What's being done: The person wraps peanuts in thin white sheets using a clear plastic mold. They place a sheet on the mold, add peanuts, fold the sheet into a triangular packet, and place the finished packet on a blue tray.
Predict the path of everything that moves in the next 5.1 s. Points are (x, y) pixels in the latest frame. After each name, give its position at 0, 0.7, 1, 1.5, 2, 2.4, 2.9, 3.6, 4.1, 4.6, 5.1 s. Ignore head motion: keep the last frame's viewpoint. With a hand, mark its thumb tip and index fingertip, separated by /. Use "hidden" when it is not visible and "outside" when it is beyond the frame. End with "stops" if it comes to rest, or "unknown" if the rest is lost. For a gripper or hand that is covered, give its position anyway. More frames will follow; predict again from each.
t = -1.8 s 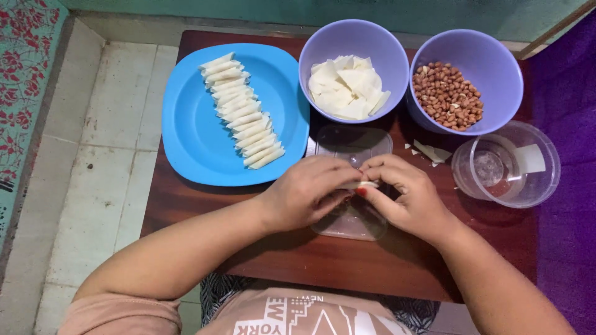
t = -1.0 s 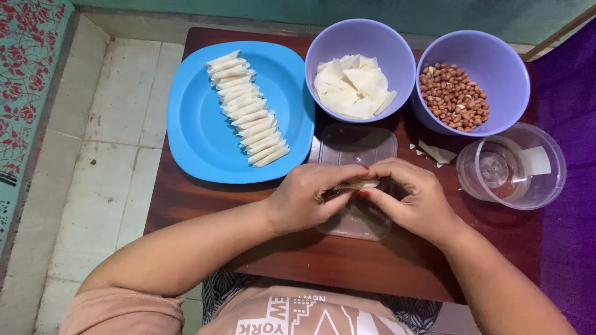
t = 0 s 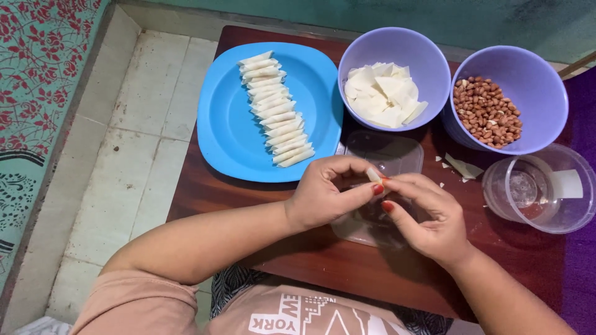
rolled white packet: (373, 176) (284, 107) hidden hidden hidden hidden hidden hidden hidden hidden hidden
left hand: (379, 190)/(380, 177) (274, 118)/(283, 108) (283, 131)/(285, 127) (287, 130)/(292, 126) (285, 125)/(289, 123) (282, 127)/(286, 125) (311, 120)/(295, 82) (330, 133)/(298, 91) (333, 134)/(300, 94) (332, 142)/(303, 99) (326, 157)/(308, 105)
right hand: (382, 203)/(383, 183) (388, 197)/(388, 178) (385, 196)/(386, 179) (382, 199)/(378, 189) (382, 202)/(378, 196) (383, 204)/(378, 200) (391, 210)/(381, 200) (388, 211)/(379, 200) (387, 200)/(381, 197) stops

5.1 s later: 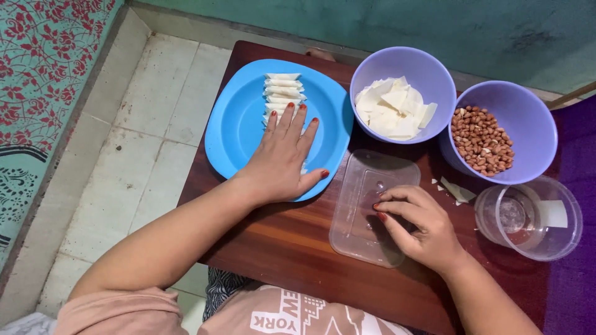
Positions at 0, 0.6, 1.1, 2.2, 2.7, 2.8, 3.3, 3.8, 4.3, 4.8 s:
left hand: (327, 170)/(313, 120) (307, 125)/(300, 79) (322, 121)/(299, 84) (393, 81)/(386, 87) (379, 83)/(378, 84) (379, 83)/(385, 62) (385, 94)/(384, 98) (379, 84)/(405, 73) (364, 96)/(394, 84) (376, 99)/(382, 98)

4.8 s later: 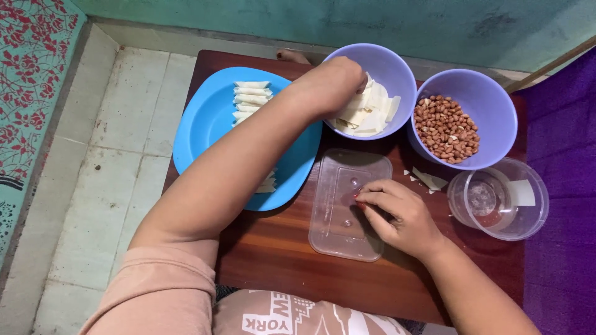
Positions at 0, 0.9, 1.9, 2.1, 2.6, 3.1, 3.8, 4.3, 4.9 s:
thin white wrapper sheet: (359, 96) (359, 93) (368, 108) (364, 181) (361, 199) (361, 199) (355, 203) stops
left hand: (346, 94)/(351, 93) (339, 89)/(367, 83) (367, 96)/(375, 96) (367, 169)/(375, 165) (343, 194)/(357, 187) (369, 267)/(363, 221) (361, 274)/(352, 223) (354, 266)/(344, 218) (344, 268)/(332, 233)
right hand: (366, 210)/(360, 200) (369, 205)/(363, 196) (370, 202)/(366, 192) (388, 180)/(382, 174) (380, 190)/(376, 183) (379, 199)/(372, 193) (381, 213)/(360, 191) (383, 209)/(365, 190) (369, 223)/(361, 208)

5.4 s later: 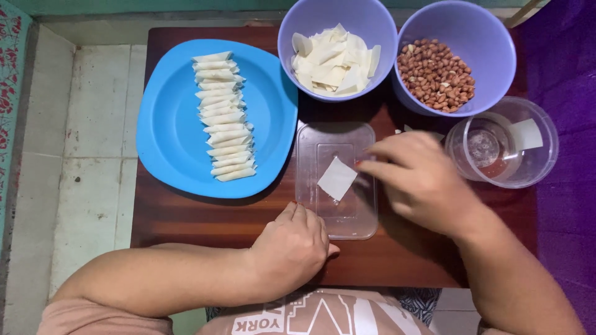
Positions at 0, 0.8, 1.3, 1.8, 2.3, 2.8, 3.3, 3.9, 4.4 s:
pinch of peanuts: hidden hidden hidden hidden hidden hidden (421, 73) (419, 72) (412, 142)
left hand: (335, 246)/(315, 227) (341, 234)/(330, 201) (343, 239)/(334, 202) (342, 236)/(333, 201) (342, 236)/(333, 200) (341, 232)/(332, 200) (342, 232)/(333, 199) (341, 233)/(332, 199) (329, 220)/(323, 188)
right hand: (381, 176)/(365, 164) (423, 102)/(401, 69) (472, 69)/(456, 51) (442, 109)/(428, 52) (472, 50)/(445, 36) (483, 60)/(455, 52) (436, 82)/(426, 65) (431, 79)/(429, 67) (428, 148)/(419, 142)

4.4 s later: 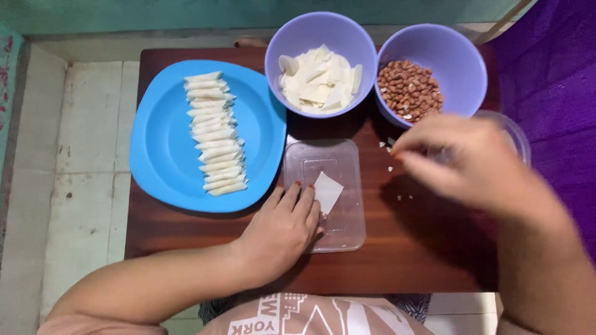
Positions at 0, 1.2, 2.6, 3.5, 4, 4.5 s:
left hand: (320, 228)/(313, 198) (318, 212)/(317, 200) (312, 204)/(310, 205) (312, 205)/(311, 203) (320, 209)/(318, 202) (319, 209)/(318, 202)
right hand: (410, 157)/(401, 151) (334, 205)/(328, 201) (335, 205)/(326, 208) (334, 207)/(328, 203) (331, 206)/(331, 203) (327, 211)/(327, 205)

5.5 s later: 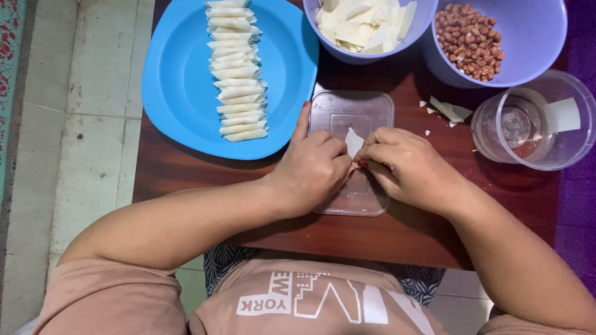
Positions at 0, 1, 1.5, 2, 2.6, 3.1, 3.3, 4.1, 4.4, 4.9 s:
thin white wrapper sheet: (354, 146) (354, 146) (354, 145) (353, 145) (357, 158) stops
right hand: (368, 161)/(364, 162) (366, 172)/(370, 165) (362, 167)/(370, 165) (361, 168)/(369, 164) (372, 160)/(362, 155) (371, 159)/(369, 160) (365, 167)/(376, 165) (362, 167)/(371, 163) (376, 156)/(364, 152) (373, 155)/(357, 150)

